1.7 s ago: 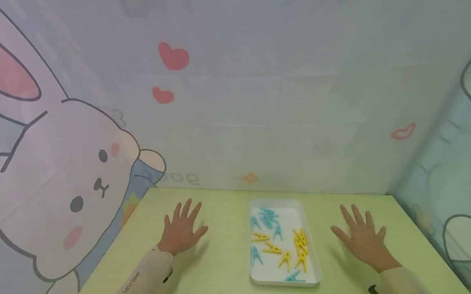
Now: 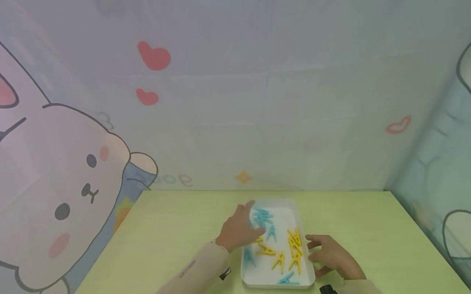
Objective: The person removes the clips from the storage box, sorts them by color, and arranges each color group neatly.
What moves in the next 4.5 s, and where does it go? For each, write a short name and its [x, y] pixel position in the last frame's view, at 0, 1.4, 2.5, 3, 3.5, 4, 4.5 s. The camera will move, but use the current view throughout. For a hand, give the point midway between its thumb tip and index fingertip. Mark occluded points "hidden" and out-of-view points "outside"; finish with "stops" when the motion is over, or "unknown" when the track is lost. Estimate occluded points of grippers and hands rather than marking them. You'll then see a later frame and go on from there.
blue clothespin: [272, 233] hidden hidden hidden [243, 209] [236, 212] hidden
left hand: [256, 210] [272, 229] [269, 225] [255, 216] [240, 207] [235, 214] [233, 219]

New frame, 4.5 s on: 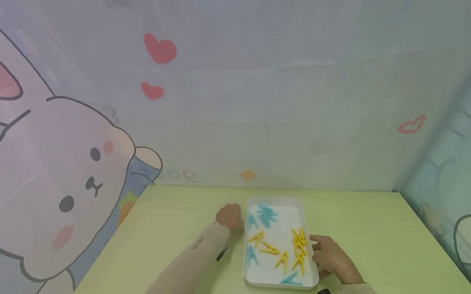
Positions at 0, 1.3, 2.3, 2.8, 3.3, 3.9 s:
yellow clothespin: [269, 248] [269, 248] [272, 250] [275, 230] [243, 214] [237, 230]
left hand: [236, 216] [263, 210] [266, 245] [272, 224] [241, 211] [234, 228]

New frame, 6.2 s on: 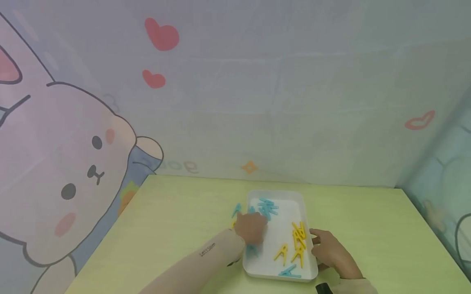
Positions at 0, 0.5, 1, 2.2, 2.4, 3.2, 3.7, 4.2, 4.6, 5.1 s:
yellow clothespin: hidden [265, 216] [239, 200] hidden hidden [220, 225] stops
yellow clothespin: [282, 253] [282, 253] [282, 253] [282, 253] [282, 253] [282, 253] [282, 253] [284, 248] [287, 244] [272, 219]

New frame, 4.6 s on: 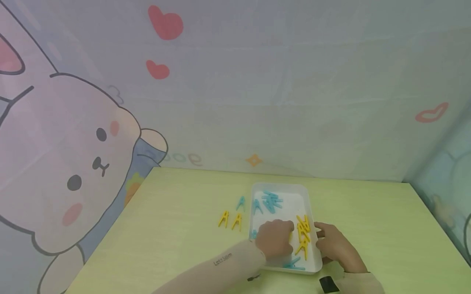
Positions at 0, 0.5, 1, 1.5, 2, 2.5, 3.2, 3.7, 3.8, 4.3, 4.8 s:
yellow clothespin: [291, 238] [277, 213] [240, 198] [217, 201] [216, 210] [217, 212] [216, 214] stops
blue clothespin: [294, 265] [294, 265] [294, 265] [294, 265] [294, 265] [294, 265] [294, 265] [294, 265] [294, 265] [294, 265] [287, 254]
left hand: [286, 234] [272, 209] [240, 195] [218, 198] [217, 208] [217, 211] [232, 193] [273, 220] [279, 229] [289, 253] [287, 242]

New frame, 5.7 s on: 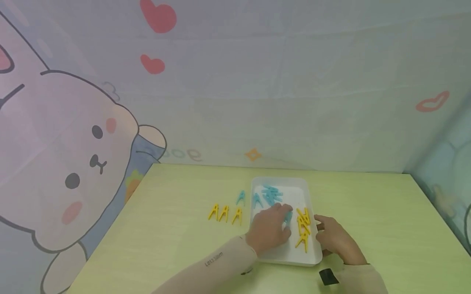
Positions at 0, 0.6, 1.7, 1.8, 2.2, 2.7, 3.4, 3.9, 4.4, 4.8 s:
blue clothespin: [288, 217] [251, 186] [232, 190] [231, 191] [232, 194] [231, 195] stops
blue clothespin: [270, 199] [270, 199] [270, 199] [270, 199] [270, 199] [270, 199] [270, 199] [266, 192] [261, 184] [258, 178]
left hand: [284, 215] [251, 182] [231, 187] [231, 188] [231, 195] [241, 181] [266, 190] [269, 196] [269, 192] [256, 177]

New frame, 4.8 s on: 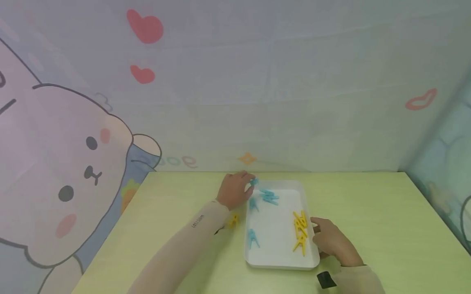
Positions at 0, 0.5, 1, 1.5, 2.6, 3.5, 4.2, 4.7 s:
blue clothespin: [253, 182] [222, 181] [217, 196] [218, 197] [214, 202] stops
left hand: [251, 180] [224, 177] [217, 193] [217, 195] [253, 216] [258, 237] [273, 238] [273, 235]

